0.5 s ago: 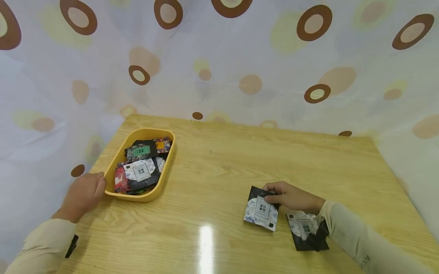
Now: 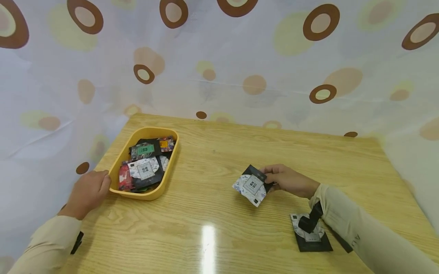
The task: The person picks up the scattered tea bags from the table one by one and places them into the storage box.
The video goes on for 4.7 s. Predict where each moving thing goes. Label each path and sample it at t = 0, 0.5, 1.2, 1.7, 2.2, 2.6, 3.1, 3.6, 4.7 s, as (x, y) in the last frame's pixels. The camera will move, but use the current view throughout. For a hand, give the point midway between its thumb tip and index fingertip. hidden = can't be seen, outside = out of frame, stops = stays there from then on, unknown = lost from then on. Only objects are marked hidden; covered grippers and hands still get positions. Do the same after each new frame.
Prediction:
white and black floral tea bag: (252, 185) (234, 167) (194, 151) (163, 151) (147, 168) stops
black tea bag with barcode: (343, 243) (343, 243) (343, 243) (343, 243) (343, 243) (343, 243) (343, 243) (343, 243) (351, 208)
right hand: (263, 175) (249, 159) (211, 145) (183, 143) (166, 154) (179, 149) (256, 155) (324, 184) (356, 207)

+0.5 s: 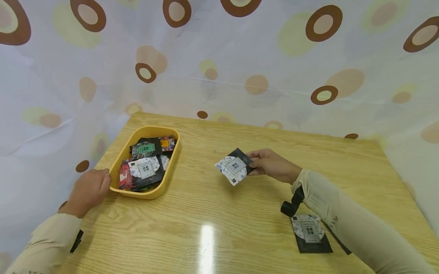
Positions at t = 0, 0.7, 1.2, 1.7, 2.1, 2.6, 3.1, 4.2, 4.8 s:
white and black floral tea bag: (235, 167) (195, 151) (164, 150) (148, 167) stops
black tea bag with barcode: (344, 247) (344, 247) (344, 247) (344, 247) (344, 247) (344, 247) (344, 247) (355, 208) (330, 179)
right hand: (250, 159) (212, 145) (184, 142) (167, 154) (179, 149) (257, 155) (325, 185) (357, 208) (336, 179)

